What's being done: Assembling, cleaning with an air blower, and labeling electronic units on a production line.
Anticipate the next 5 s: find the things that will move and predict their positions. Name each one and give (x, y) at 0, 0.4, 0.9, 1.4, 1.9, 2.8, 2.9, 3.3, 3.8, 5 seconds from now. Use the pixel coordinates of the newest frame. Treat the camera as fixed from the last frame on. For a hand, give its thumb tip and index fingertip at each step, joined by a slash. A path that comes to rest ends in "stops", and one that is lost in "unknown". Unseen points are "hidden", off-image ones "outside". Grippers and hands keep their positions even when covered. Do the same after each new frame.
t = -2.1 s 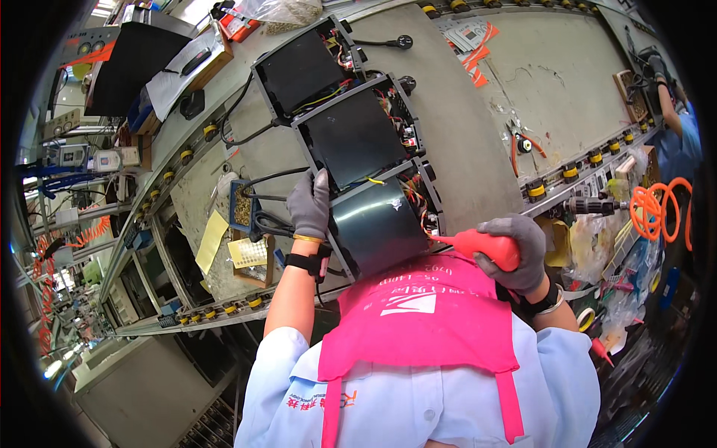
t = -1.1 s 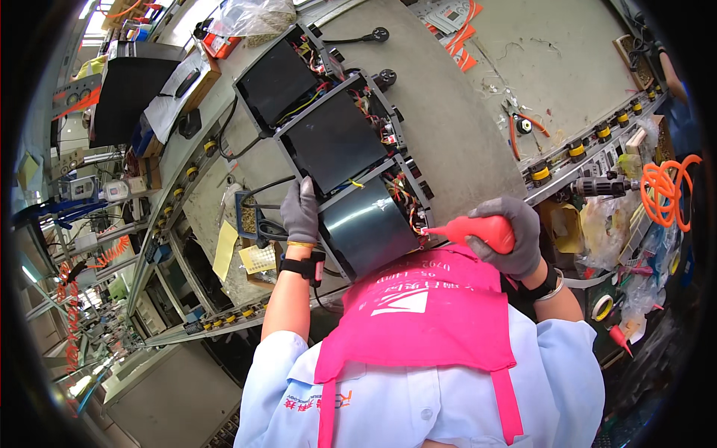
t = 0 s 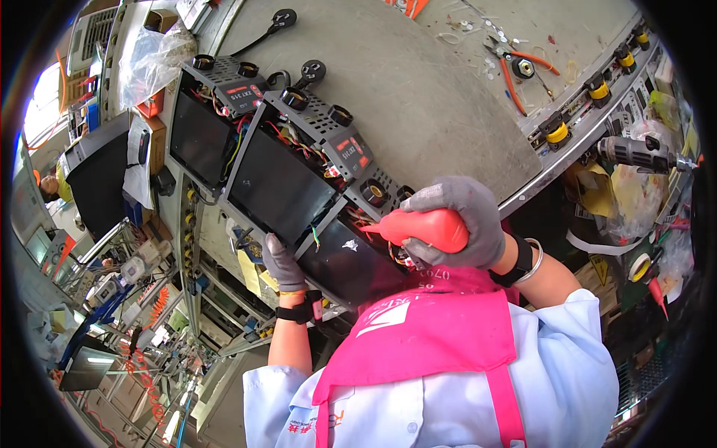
red squeeze bottle with nozzle: (423, 228) (421, 226) (482, 186) (518, 218) (497, 206) (504, 145) (496, 153) (508, 164) (539, 168) (129, 188)
black electronic unit with wiring: (353, 255) (354, 255) (361, 245) (352, 260) (360, 240) (371, 276) stops
black electronic unit with wiring: (294, 174) (294, 174) (294, 174) (294, 174) (294, 174) (292, 166) (283, 184) (260, 241) stops
black electronic unit with wiring: (213, 127) (213, 127) (213, 127) (213, 127) (213, 127) (213, 127) (213, 127) (213, 127) (215, 122) (233, 165)
left hand: (267, 237)/(284, 234) (267, 237)/(283, 241) (270, 231)/(283, 228) (307, 262)/(277, 248) (376, 274)/(322, 253) (325, 206)/(276, 183) (315, 223)/(277, 194) (233, 203)/(228, 185) (235, 174)/(224, 165) (228, 160)/(209, 143)
right hand: (409, 244)/(417, 206) (408, 244)/(412, 203) (507, 184)/(510, 150) (558, 222)/(529, 213) (531, 203)/(501, 199) (556, 149)/(504, 128) (553, 156)/(500, 134) (572, 171)/(513, 143) (595, 185)/(547, 155) (135, 187)/(89, 175)

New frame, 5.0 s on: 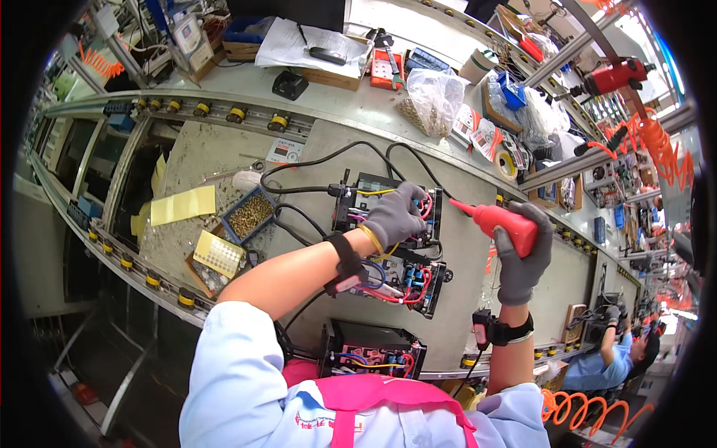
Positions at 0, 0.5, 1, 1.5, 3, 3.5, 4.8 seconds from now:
red squeeze bottle with nozzle: (502, 225) (447, 200) (445, 196) (445, 202) (431, 193) (430, 210) (451, 282)
left hand: (421, 224)/(420, 198) (420, 212)/(414, 183) (419, 209)/(415, 181) (420, 209)/(414, 178) (430, 207)/(412, 170) (431, 206)/(414, 169) (350, 287)/(332, 241)
right hand: (500, 228)/(526, 207) (440, 200)/(451, 180) (437, 195)/(445, 177) (438, 200)/(447, 180) (419, 202)/(426, 179) (420, 209)/(425, 190) (442, 278)/(452, 265)

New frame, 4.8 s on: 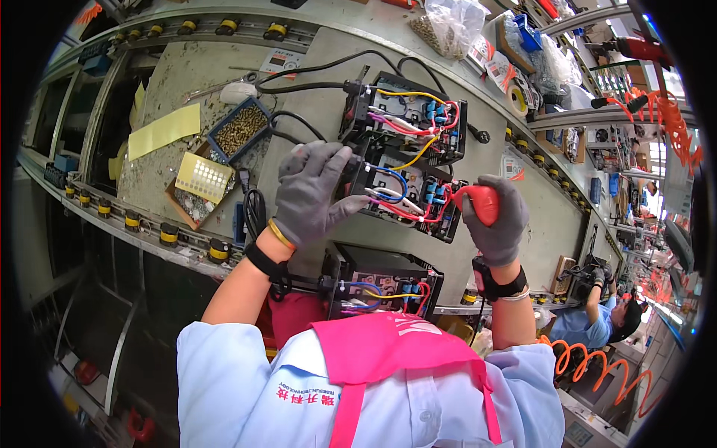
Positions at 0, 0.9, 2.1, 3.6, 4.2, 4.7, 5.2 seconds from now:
red squeeze bottle with nozzle: (479, 202) (468, 191) (462, 176) (445, 268) (446, 272) (476, 317) (457, 333)
left hand: (365, 201)/(344, 147) (369, 206)/(357, 148) (370, 206)/(357, 145) (370, 212)/(363, 146) (354, 220)/(346, 162) (327, 315)/(318, 254) (334, 312)/(342, 268)
right hand: (468, 197)/(482, 182) (458, 189)/(469, 171) (453, 176)/(463, 156) (437, 273)/(446, 256) (432, 273)/(453, 253) (493, 328)/(492, 317) (472, 346)/(464, 340)

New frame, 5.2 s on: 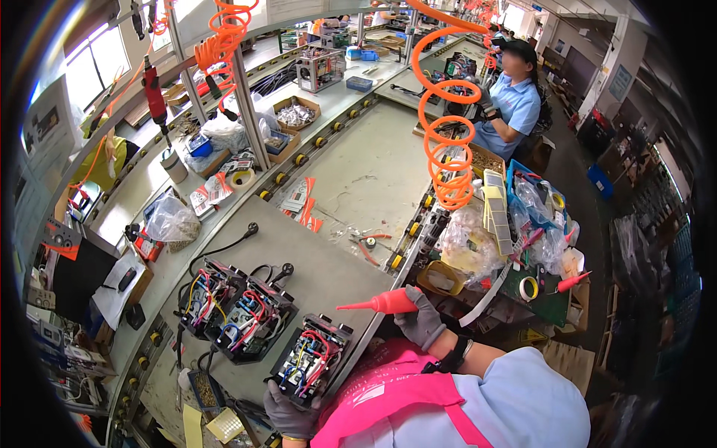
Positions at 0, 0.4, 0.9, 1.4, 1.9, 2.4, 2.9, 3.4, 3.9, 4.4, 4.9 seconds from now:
red squeeze bottle with nozzle: (390, 302) (398, 295) (371, 325) (372, 323) (336, 367) (294, 379) (291, 379) (321, 392) (314, 390) (316, 394) (324, 393)
left hand: (321, 398)/(268, 383) (318, 395)/(269, 378) (318, 390)/(270, 376) (341, 356)/(329, 346) (323, 344)/(319, 349) stops
right hand: (410, 287)/(405, 293) (420, 281)/(411, 285) (404, 307)/(401, 283) (407, 308)/(409, 278) (380, 347)/(387, 316) (343, 356)/(334, 347) (342, 357)/(331, 348) (372, 377)/(362, 373) (364, 375)/(350, 372) (367, 373)/(354, 372) (365, 372)/(362, 366)

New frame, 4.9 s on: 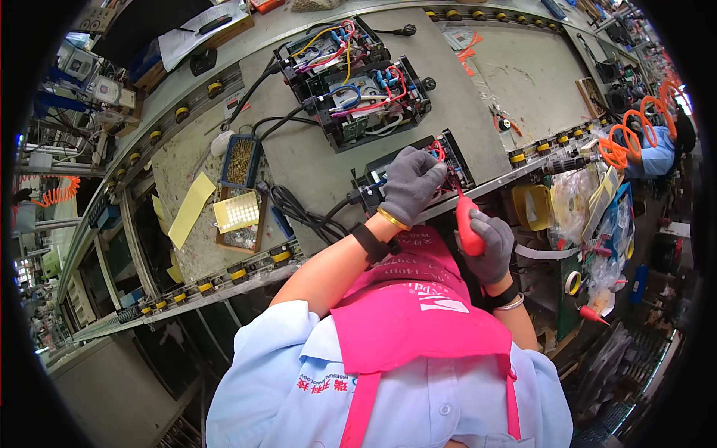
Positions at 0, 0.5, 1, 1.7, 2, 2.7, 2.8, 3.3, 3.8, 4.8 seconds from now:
red squeeze bottle with nozzle: (468, 223) (513, 225) (473, 121) (375, 38) (373, 38) (564, 254) (563, 275) (565, 272) (579, 264) (579, 264)
black electronic unit with wiring: (412, 177) (413, 184) (413, 184) (413, 184) (413, 184) (404, 184) (397, 184) (391, 185) (395, 184) (449, 149)
left hand: (441, 166)/(437, 170) (428, 161)/(424, 154) (316, 119)/(306, 100) (310, 83)/(293, 59) (311, 82)/(293, 58) (348, 198)/(340, 190) (338, 193)/(330, 188) (326, 189)/(316, 182) (343, 179)/(335, 172) (301, 103)/(286, 89)
right hand: (460, 232)/(477, 223) (502, 231)/(526, 214) (466, 140)/(487, 113) (389, 64)/(389, 39) (387, 62)/(385, 38) (579, 248)/(585, 249) (574, 265)/(579, 270) (573, 265)/(579, 267) (454, 202)/(451, 181) (449, 229)/(443, 221)

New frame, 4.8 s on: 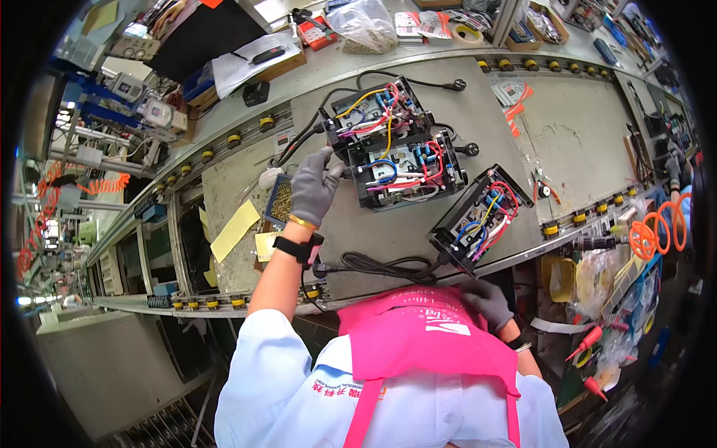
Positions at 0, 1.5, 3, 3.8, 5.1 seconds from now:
black electronic unit with wiring: (482, 218) (508, 216) (507, 217) (507, 201) (506, 155)
black electronic unit with wiring: (404, 169) (438, 222) (444, 171) stops
black electronic unit with wiring: (374, 116) (374, 116) (368, 197) (368, 194) (373, 193)
left hand: (341, 167)/(328, 150) (422, 290)/(414, 282) (391, 261)/(384, 273) (385, 255)/(380, 267) (378, 242)/(377, 241)
right hand: (466, 297)/(463, 287) (487, 273)/(488, 268) (448, 219)/(447, 220) (490, 246)/(499, 236) (511, 285)/(515, 279)

